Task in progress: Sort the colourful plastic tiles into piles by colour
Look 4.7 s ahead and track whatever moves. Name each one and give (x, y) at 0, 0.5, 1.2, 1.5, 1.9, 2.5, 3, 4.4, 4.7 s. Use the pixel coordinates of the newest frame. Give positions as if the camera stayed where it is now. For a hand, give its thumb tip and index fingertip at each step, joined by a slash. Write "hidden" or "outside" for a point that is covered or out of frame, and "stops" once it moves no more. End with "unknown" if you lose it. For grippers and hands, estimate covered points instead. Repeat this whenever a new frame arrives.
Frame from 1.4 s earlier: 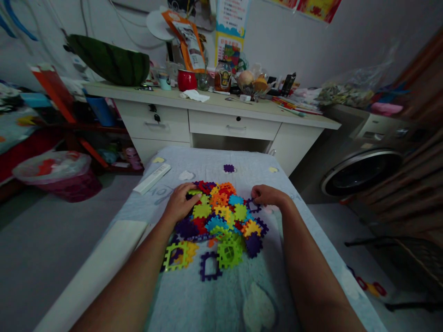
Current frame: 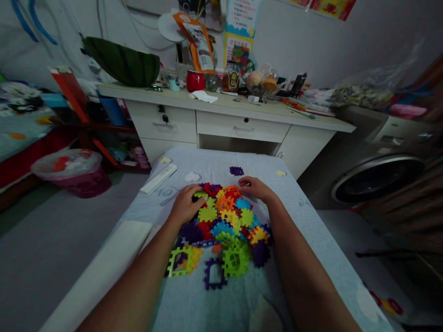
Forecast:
orange cut-out tile: (233, 190) (238, 190) (263, 176) (272, 171) stops
red window tile: hidden hidden (242, 188) (242, 188) (242, 188) (242, 188) (245, 189) (278, 184) (278, 184)

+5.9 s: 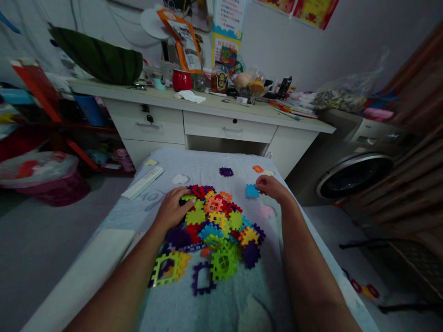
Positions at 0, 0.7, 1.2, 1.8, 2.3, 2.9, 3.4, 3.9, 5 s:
solid light blue tile: (253, 191) (271, 198) stops
orange tile: (226, 196) (226, 196) (226, 196) (228, 194) (261, 168) stops
red cut-out tile: (215, 204) (215, 204) (215, 204) (215, 204) (215, 204) (215, 204) (215, 204) (226, 197) hidden
right hand: (256, 188)/(257, 188) (268, 204)/(271, 197) (232, 195)/(231, 191) (230, 194)/(231, 190) (264, 168)/(265, 166) (266, 169)/(265, 165) (225, 199)/(218, 195) (228, 197)/(224, 195) (247, 183)/(246, 181)

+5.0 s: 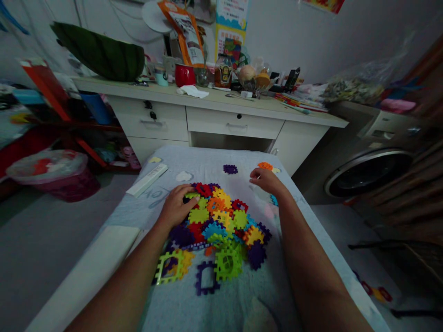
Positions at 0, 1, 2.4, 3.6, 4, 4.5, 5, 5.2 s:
yellow tile: (221, 196) (226, 191) (287, 221) hidden hidden hidden hidden hidden
yellow cut-out tile: hidden hidden (222, 192) (253, 187) (288, 223) (287, 222) (293, 230) (293, 230)
long white folded cloth: (90, 275) (90, 275) (90, 275) (90, 275) (90, 275) (90, 275) (90, 275) (100, 275)
left hand: (198, 197)/(195, 192) (197, 197)/(195, 192) (197, 197)/(195, 192) (196, 197)/(194, 191) (191, 191)/(189, 184) (194, 202)/(191, 191) (145, 243)/(138, 226) (135, 253)/(127, 234)
right hand: (252, 181)/(251, 179) (233, 191)/(228, 188) (292, 221)/(290, 217) (256, 190)/(255, 192) (292, 222)/(289, 216) (290, 223)/(287, 213) (256, 237)/(256, 228) (251, 244)/(251, 228)

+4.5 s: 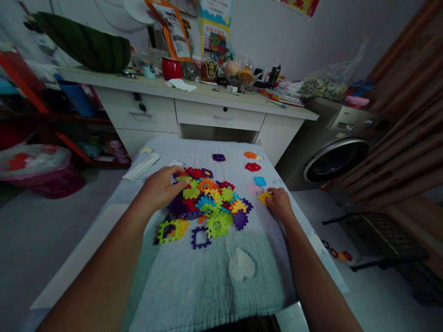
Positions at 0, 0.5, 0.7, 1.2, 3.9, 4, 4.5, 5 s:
yellow window tile: (239, 207) (238, 206) (238, 207) (239, 208) (267, 200) stops
orange window tile: hidden hidden hidden hidden (238, 206) (238, 205) (243, 202) (257, 199)
long white folded cloth: (87, 249) (87, 249) (104, 247) (106, 246) (76, 255) (76, 255) (77, 254) (97, 247)
left hand: (186, 179)/(184, 172) (146, 215)/(137, 204) (137, 224)/(127, 212) (129, 235)/(117, 220) (70, 225)/(80, 211) (69, 224)/(77, 211) (65, 222)/(74, 210) (96, 226)/(101, 212)
right hand: (268, 198)/(267, 191) (239, 207)/(239, 201) (235, 213)/(235, 201) (241, 209)/(242, 203) (236, 204)/(239, 204) (237, 204)/(238, 204) (242, 203)/(240, 199) (260, 194)/(258, 189)

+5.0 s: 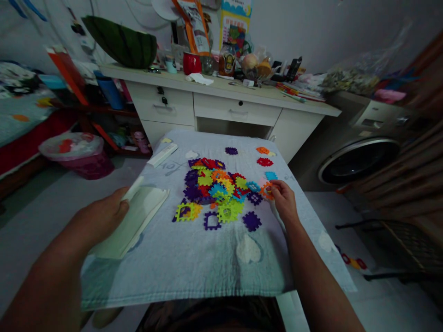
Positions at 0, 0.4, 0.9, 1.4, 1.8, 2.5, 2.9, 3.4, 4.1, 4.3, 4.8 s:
orange window tile: (268, 191) (281, 188) (279, 188) (270, 163) (266, 152) (262, 149) stops
light blue window tile: (253, 186) (253, 186) (253, 186) (253, 186) (253, 186) (253, 186) (253, 186) (250, 192) (282, 172) (279, 174) (273, 175)
long white folded cloth: (128, 217) (137, 219) (134, 217) (133, 215) (126, 220) stops
left hand: (128, 199)/(131, 189) (142, 208)/(140, 193) (148, 210)/(144, 197) (151, 210)/(145, 199) (198, 178)/(195, 169) (197, 180)/(197, 174) stops
right hand: (271, 187)/(269, 182) (287, 184)/(288, 182) (283, 184)/(285, 184) (274, 165)/(276, 163) (268, 156)/(271, 152) (264, 150)/(266, 147) (266, 155)/(266, 154) (250, 202)/(248, 187) (285, 170)/(284, 170) (282, 171)/(281, 171) (282, 174)/(281, 172)

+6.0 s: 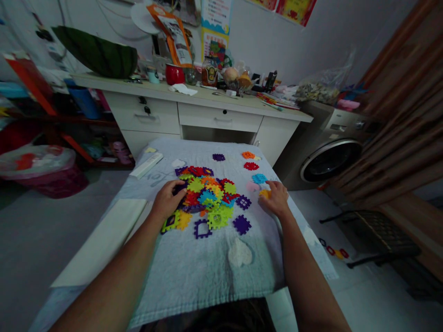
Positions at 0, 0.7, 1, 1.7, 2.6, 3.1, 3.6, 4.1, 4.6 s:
purple window tile: (244, 202) (249, 197) (252, 195) (252, 198) (231, 162) (223, 157) stops
solid lime green tile: (230, 188) (230, 188) (230, 188) (230, 188) (230, 188) (230, 188) (230, 188) (231, 188) (267, 175)
right hand: (261, 195)/(264, 183) (250, 199)/(247, 199) (252, 196)/(250, 188) (251, 203)/(249, 191) (229, 165)/(232, 163) (227, 157)/(226, 157) (229, 177)/(226, 173) (231, 193)/(231, 185) (265, 179)/(266, 173)

